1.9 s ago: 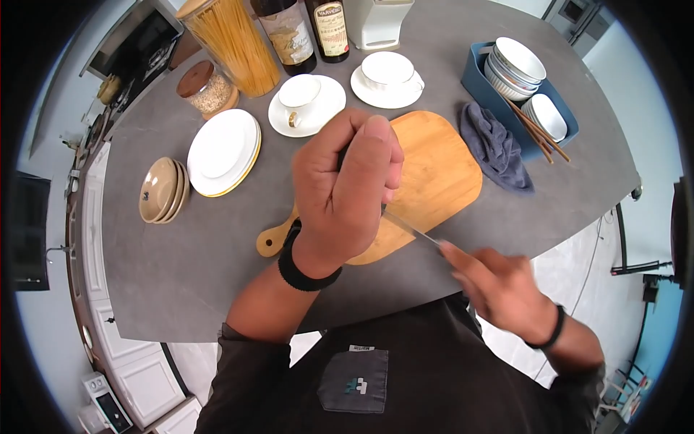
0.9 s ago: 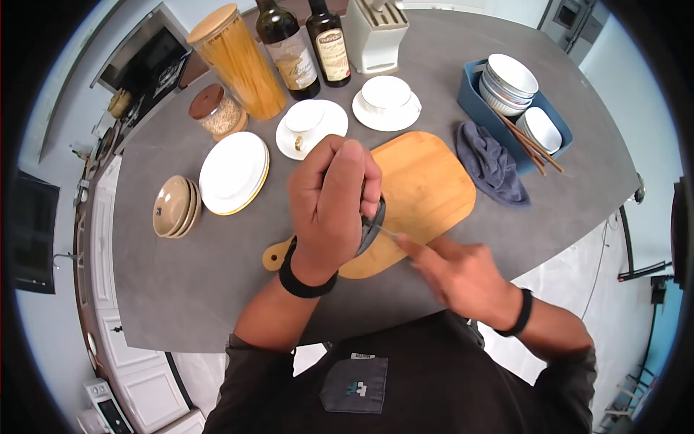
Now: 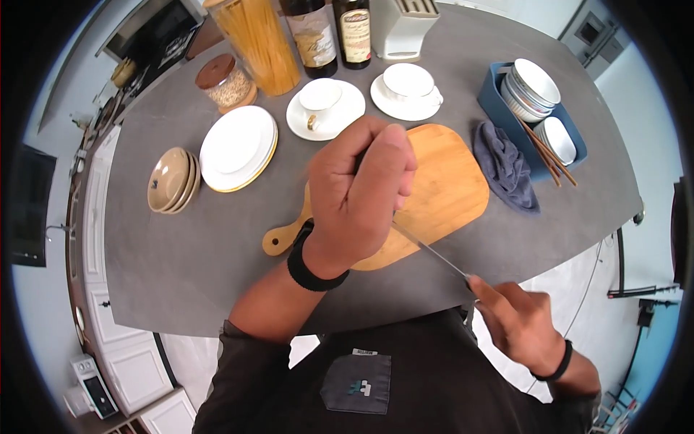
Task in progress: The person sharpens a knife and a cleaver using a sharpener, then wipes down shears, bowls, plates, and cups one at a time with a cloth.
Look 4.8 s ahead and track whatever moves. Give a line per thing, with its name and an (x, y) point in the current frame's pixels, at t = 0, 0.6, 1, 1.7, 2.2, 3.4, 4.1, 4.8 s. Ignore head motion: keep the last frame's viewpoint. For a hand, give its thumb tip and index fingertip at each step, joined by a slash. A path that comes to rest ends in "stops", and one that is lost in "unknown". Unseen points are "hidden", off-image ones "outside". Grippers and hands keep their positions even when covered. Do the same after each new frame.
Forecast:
slim kitchen knife: (447, 261) (439, 255) (409, 229) (408, 232) (453, 265) (385, 210) (568, 186) (503, 24)
black knife sharpener: (395, 224) (396, 219) (401, 223) (407, 226) (410, 220) hidden (397, 241) (370, 176)
left hand: (384, 129)/(399, 165) (389, 129)/(400, 167) (397, 132)/(405, 174) (395, 135)/(411, 173) (389, 134)/(405, 171) unknown
right hand: (492, 311)/(476, 277) (483, 303)/(467, 267) (462, 274)/(435, 232) (463, 280)/(438, 240) (501, 314)/(487, 282) (414, 252)/(396, 217) (610, 272)/(620, 231) (558, 54)/(543, 29)

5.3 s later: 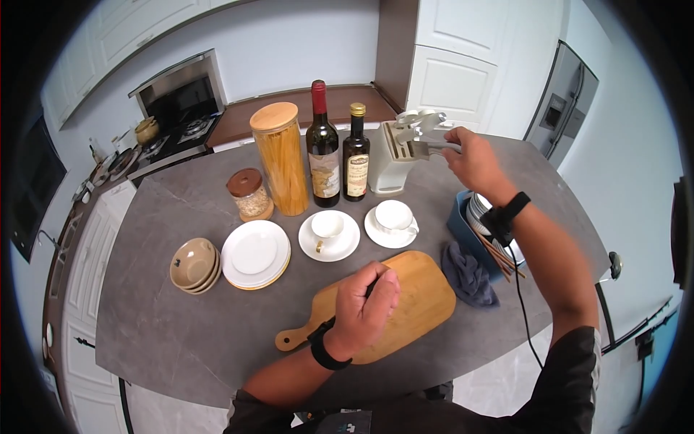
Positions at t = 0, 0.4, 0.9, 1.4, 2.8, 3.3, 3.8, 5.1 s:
white-handled cleaver: (429, 123) (429, 123) (415, 132) (458, 128) (433, 337) (399, 308) (402, 312) (411, 326)
black knife sharpener: (370, 289) (370, 289) (369, 288) (379, 328) (392, 323) (397, 317) (390, 316) (356, 277)
left hand: (392, 274)/(394, 292) (389, 273)/(393, 293) (388, 273)/(393, 291) (390, 272)/(395, 292) (388, 269)/(394, 289) (383, 268)/(391, 288) (383, 267)/(390, 287) (370, 263)/(380, 282)
right hand: (448, 151)/(451, 140) (440, 127)/(451, 123) (424, 124)/(434, 131) (493, 105)/(505, 116) (472, 369)/(464, 343) (425, 343)/(414, 314) (425, 340)/(412, 312) (444, 360)/(431, 331)

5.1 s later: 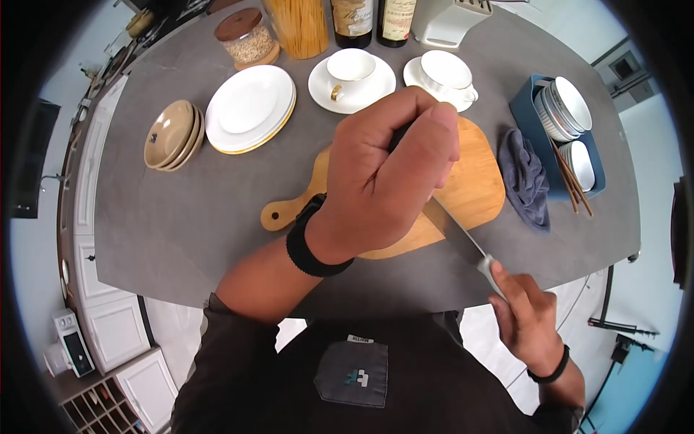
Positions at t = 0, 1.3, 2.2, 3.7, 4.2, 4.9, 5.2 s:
white-handled cleaver: (461, 235) (475, 248) (482, 264) (451, 254) (448, 241) (439, 234) (460, 262)
black knife sharpener: (399, 136) (431, 213) (442, 224) (439, 222) (438, 226) (445, 232) (444, 225)
left hand: (434, 113)/(444, 156) (440, 111)/(444, 159) (445, 113)/(451, 162) (445, 113)/(451, 162) (444, 114)/(450, 164) (457, 121)/(458, 168) (449, 123)/(454, 169)
right hand: (488, 294)/(489, 255) (509, 309)/(508, 266) (511, 333)/(521, 298) (484, 315)/(487, 276) (475, 308)/(478, 267) (470, 293)/(468, 251) (496, 330)/(498, 292)

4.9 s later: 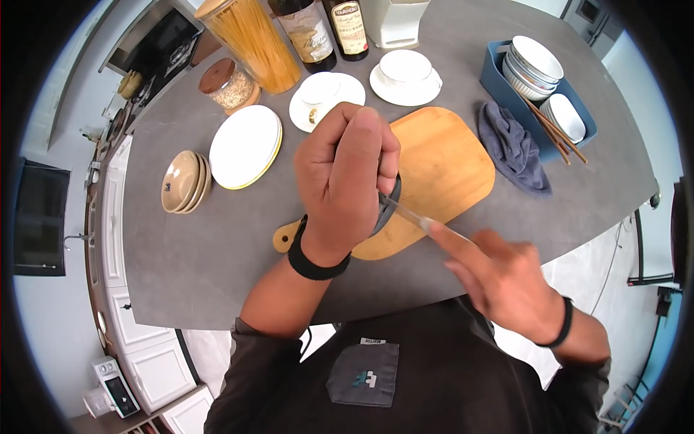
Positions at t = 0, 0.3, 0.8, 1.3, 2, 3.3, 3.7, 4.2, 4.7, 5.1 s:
white-handled cleaver: (409, 215) (443, 238) (427, 225) (389, 198) (387, 198) (440, 235) (392, 203) (394, 205) (450, 241) (390, 198)
black knife sharpener: (385, 205) (384, 199) (390, 207) (387, 208) (383, 217) (379, 211) (383, 215) (386, 222) (375, 211) (375, 217)
left hand: (362, 110)/(383, 148) (356, 114)/(384, 150) (364, 112)/(385, 150) (362, 114)/(383, 149) (359, 114)/(382, 151) (349, 117)/(382, 151) (352, 119)/(382, 151) (361, 117)/(385, 155) (352, 118)/(378, 152) (351, 114)/(375, 150)
right hand: (459, 266)/(437, 224) (500, 301)/(483, 259) (471, 278)/(451, 237) (435, 245)/(411, 204) (432, 239)/(408, 198) (493, 292)/(477, 251) (429, 246)/(414, 207) (437, 249)/(422, 208) (506, 300)/(498, 259) (429, 243)/(410, 201)

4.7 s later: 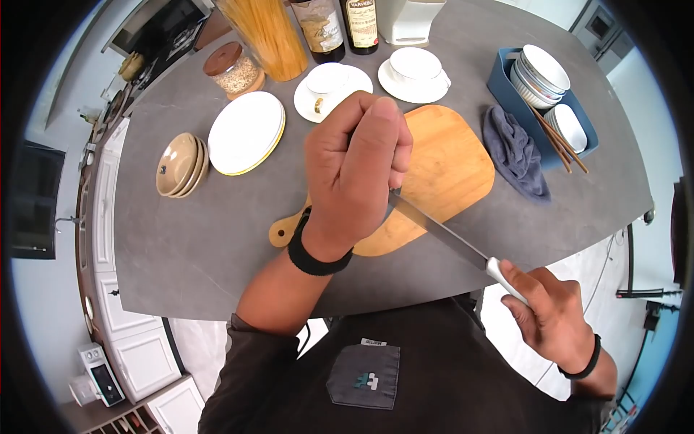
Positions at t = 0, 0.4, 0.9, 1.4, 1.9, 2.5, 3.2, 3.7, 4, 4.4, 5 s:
white-handled cleaver: (455, 239) (400, 192) (539, 235) (550, 181) (522, 155) (544, 152) outside outside outside outside outside
black knife sharpener: (391, 201) (388, 205) (404, 190) (417, 183) (418, 167) (421, 171) (378, 220) (371, 222) (370, 219) (372, 214) (372, 214)
left hand: (376, 104)/(397, 142) (375, 100)/(394, 139) (378, 101)/(401, 141) (374, 101)/(396, 138) (378, 100)/(397, 138) (385, 101)/(399, 139) (386, 110)/(402, 145) (389, 109)/(399, 146) (387, 109)/(398, 146) (385, 110)/(398, 142) (379, 109)/(396, 143)
right hand: (507, 301)/(504, 258) (434, 239)/(420, 195) (576, 319)/(593, 276) (579, 268)/(593, 232) (560, 227)/(568, 196) (581, 225)/(587, 192) (572, 17)/outside (544, 5)/outside (538, 1)/outside outside outside

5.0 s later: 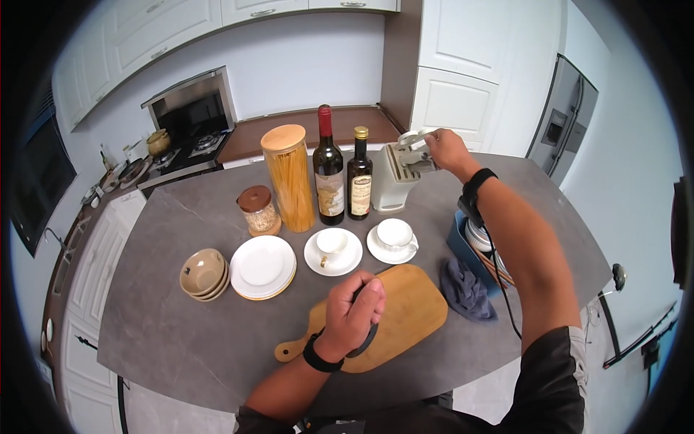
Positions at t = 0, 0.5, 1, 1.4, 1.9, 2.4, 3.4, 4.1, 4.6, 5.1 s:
black knife sharpener: (364, 334) (366, 332) (374, 332) (458, 218) (449, 168) (430, 183) stops
wooden cutting board: (388, 316) (388, 316) (388, 316) (388, 316) (377, 317) stops
white kitchen shears: (412, 138) (412, 138) (412, 138) (412, 138) (412, 138) (412, 138) (414, 122) (425, 316) (384, 314) (384, 308)
blue-gray cloth: (466, 289) (466, 289) (466, 289) (466, 289) (466, 289) (466, 289) (466, 289) (466, 289) (466, 289) (461, 312)
left hand: (373, 282)/(380, 298) (369, 279)/(381, 289) (296, 287)/(324, 280) (291, 342)/(293, 344) (309, 355)/(294, 342) (295, 347)/(300, 327) (289, 346)/(295, 327) (346, 358)/(346, 344) (392, 333)/(402, 331) (383, 329)/(389, 328)
right hand: (427, 135)/(436, 142) (408, 272)/(400, 243) (384, 325)/(385, 299) (486, 182)/(489, 170) (458, 138)/(466, 136) (436, 156)/(445, 151) (426, 118)/(425, 113) (451, 349)/(448, 337) (452, 346)/(456, 331) (464, 316)/(469, 311)

